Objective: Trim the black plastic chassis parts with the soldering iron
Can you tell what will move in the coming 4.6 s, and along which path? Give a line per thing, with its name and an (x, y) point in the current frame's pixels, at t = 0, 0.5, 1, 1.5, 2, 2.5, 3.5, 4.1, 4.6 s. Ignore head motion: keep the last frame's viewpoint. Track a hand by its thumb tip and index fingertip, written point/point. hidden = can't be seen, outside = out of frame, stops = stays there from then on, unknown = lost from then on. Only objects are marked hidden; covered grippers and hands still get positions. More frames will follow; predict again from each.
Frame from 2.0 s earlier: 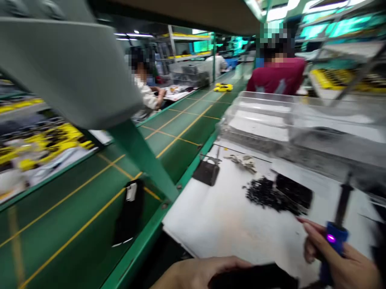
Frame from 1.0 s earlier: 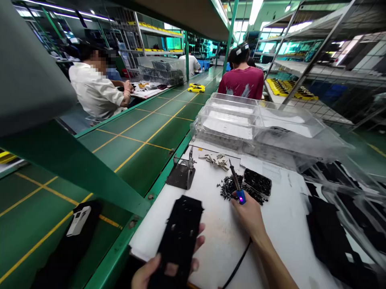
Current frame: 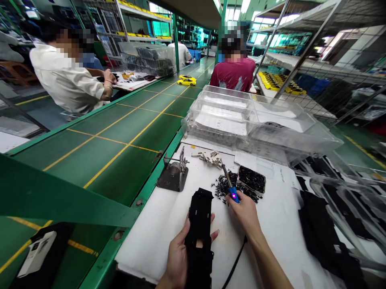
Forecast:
blue-handled soldering iron: (232, 191) (225, 192) (245, 196) (249, 212) (269, 223) (269, 228) (278, 215) (273, 221) (266, 224)
black plastic chassis: (200, 236) (196, 245) (211, 241) (234, 252) (241, 259) (243, 260) (230, 258) (230, 260) (235, 261)
left hand: (190, 219)/(197, 209) (190, 226)/(198, 211) (204, 209)/(215, 208) (235, 221)/(228, 209) (244, 230)/(239, 217) (250, 237)/(250, 225) (238, 219)/(244, 227) (232, 220)/(236, 224) (235, 221)/(236, 216)
right hand: (230, 196)/(229, 200) (227, 200)/(225, 202) (231, 197)/(229, 204) (242, 215)/(239, 218) (250, 218)/(247, 221) (251, 219)/(247, 221) (257, 217)/(255, 217) (252, 222)/(269, 245) (251, 224)/(276, 249)

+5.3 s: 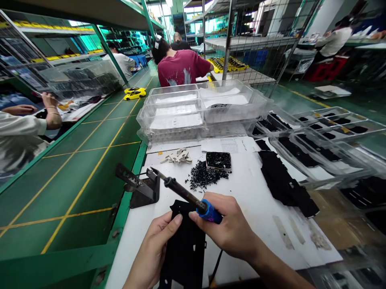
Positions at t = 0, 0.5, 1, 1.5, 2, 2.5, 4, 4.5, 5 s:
blue-handled soldering iron: (202, 207) (205, 192) (220, 187) (237, 207) (238, 208) (242, 209) (213, 184) (213, 187) (206, 188)
black plastic chassis: (185, 250) (190, 224) (176, 222) (174, 247) (178, 240) (182, 242) (204, 238) (206, 244) (201, 240)
left hand: (186, 214)/(193, 210) (206, 237)/(187, 199) (180, 226)/(185, 209) (177, 238)/(185, 225) (180, 234)/(187, 224) (183, 238)/(190, 233) (210, 232)/(205, 204) (214, 233)/(217, 212) (209, 228)/(209, 208)
right hand: (195, 214)/(215, 224) (196, 199)/(209, 212) (215, 197)/(212, 197) (238, 213)/(252, 218) (240, 214)/(257, 217) (247, 216)/(263, 216) (214, 194)/(221, 197) (213, 197)/(223, 202) (205, 193)/(213, 200)

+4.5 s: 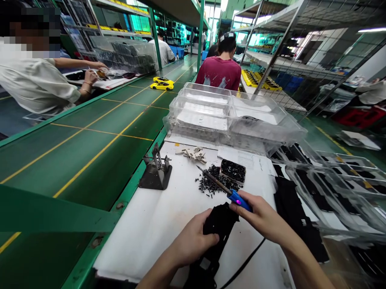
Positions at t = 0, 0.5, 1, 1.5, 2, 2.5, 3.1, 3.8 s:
blue-handled soldering iron: (232, 194) (226, 193) (231, 189) (229, 193) (227, 193) (226, 194) (221, 187) (247, 201)
black plastic chassis: (212, 247) (211, 242) (210, 249) (212, 253) (215, 252) (211, 251) (214, 240) (174, 236)
left hand: (224, 240)/(228, 220) (223, 233)/(223, 213) (224, 234)/(224, 226) (219, 214)/(220, 211) (218, 215)/(217, 209) (214, 214)/(212, 211) (222, 254)/(213, 205) (171, 227)/(195, 212)
right hand: (230, 205)/(238, 212) (223, 198)/(230, 207) (219, 204)/(229, 208) (220, 207)/(226, 212) (217, 208)/(226, 212) (216, 208)/(224, 213) (213, 204)/(221, 207) (245, 212)/(247, 216)

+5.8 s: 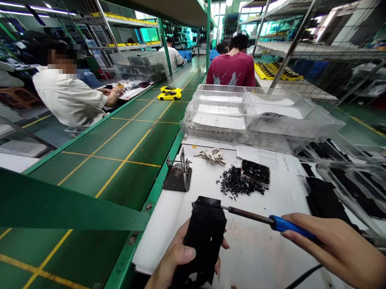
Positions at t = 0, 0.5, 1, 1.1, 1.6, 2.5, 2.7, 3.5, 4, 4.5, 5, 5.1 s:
blue-handled soldering iron: (273, 222) (274, 226) (230, 152) (213, 150) (231, 159) (278, 199) (287, 202) (300, 211) (308, 208) (304, 217) (309, 221) (309, 221)
black plastic chassis: (202, 243) (202, 247) (199, 243) (202, 242) (195, 234) (253, 230) (261, 234) (253, 235) (255, 246) (256, 256) (259, 263) (259, 264)
beige plastic panel: hidden hidden hidden hidden (219, 166) (252, 211) (259, 212) (279, 224) (281, 220) (272, 227) (276, 233) (276, 234)
left hand: (196, 250)/(217, 228) (195, 260)/(219, 231) (197, 222)/(189, 202) (200, 232)/(189, 208) (196, 222)/(199, 219) (252, 215)/(249, 201) (260, 220)/(254, 201) (236, 210)/(267, 223) (244, 209)/(256, 209) (248, 213)/(251, 222) (252, 219)/(251, 221) (252, 218)/(251, 214)
right hand: (286, 235)/(282, 233) (287, 243)/(286, 241) (224, 162)/(227, 164) (212, 159)/(215, 159) (222, 170)/(223, 167) (264, 209)/(260, 205) (268, 210)/(266, 205) (281, 218)/(282, 214) (287, 209)/(284, 201) (278, 219)/(277, 213) (280, 224)/(279, 215) (279, 225)/(278, 215)

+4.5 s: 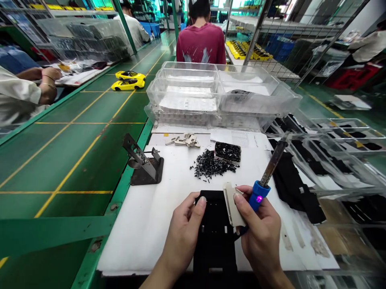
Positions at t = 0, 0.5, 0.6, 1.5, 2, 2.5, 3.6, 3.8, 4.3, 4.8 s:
blue-handled soldering iron: (261, 190) (264, 194) (264, 193) (266, 193) (266, 191) (264, 189) (261, 186) (247, 203) (224, 199) (249, 189)
black plastic chassis: (215, 239) (216, 246) (216, 247) (219, 243) (220, 240) (219, 234) (214, 228) (207, 227) (208, 232) (220, 233)
beige plastic panel: (233, 206) (236, 211) (236, 212) (237, 212) (237, 209) (237, 206) (233, 193) (221, 216) (211, 205) (226, 201)
left hand: (207, 198)/(214, 205) (211, 204)/(213, 205) (211, 203)/(213, 198) (214, 203)/(212, 193) (214, 201)/(212, 189) (213, 199)/(210, 187) (197, 207)/(222, 206) (190, 209)/(205, 196) (194, 206)/(212, 190) (207, 198)/(226, 189)
right hand: (238, 197)/(239, 191) (239, 202)/(240, 193) (239, 202)/(240, 193) (240, 201)/(240, 193) (239, 200)/(240, 192) (239, 197)/(238, 190) (237, 194)/(241, 190) (225, 205)/(229, 204) (216, 201)/(221, 210) (230, 192)/(234, 192)

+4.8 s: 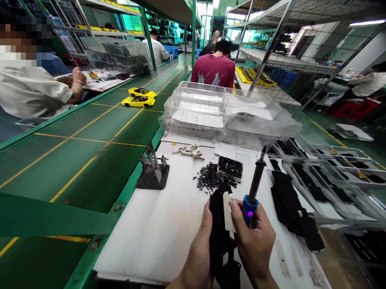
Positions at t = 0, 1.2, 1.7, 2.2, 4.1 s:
blue-handled soldering iron: (250, 203) (238, 210) (241, 216) (248, 201) (238, 211)
black plastic chassis: (221, 241) (215, 245) (214, 245) hidden (215, 237)
beige plastic panel: (229, 212) (218, 213) (217, 216) (225, 213) (218, 212)
left hand: (212, 206)/(229, 201) (205, 211)/(211, 194) (205, 212)/(211, 196) unknown
right hand: (233, 204)/(236, 205) (223, 208)/(228, 218) (222, 210)/(225, 214) (228, 203)/(230, 206) (222, 206)/(225, 209)

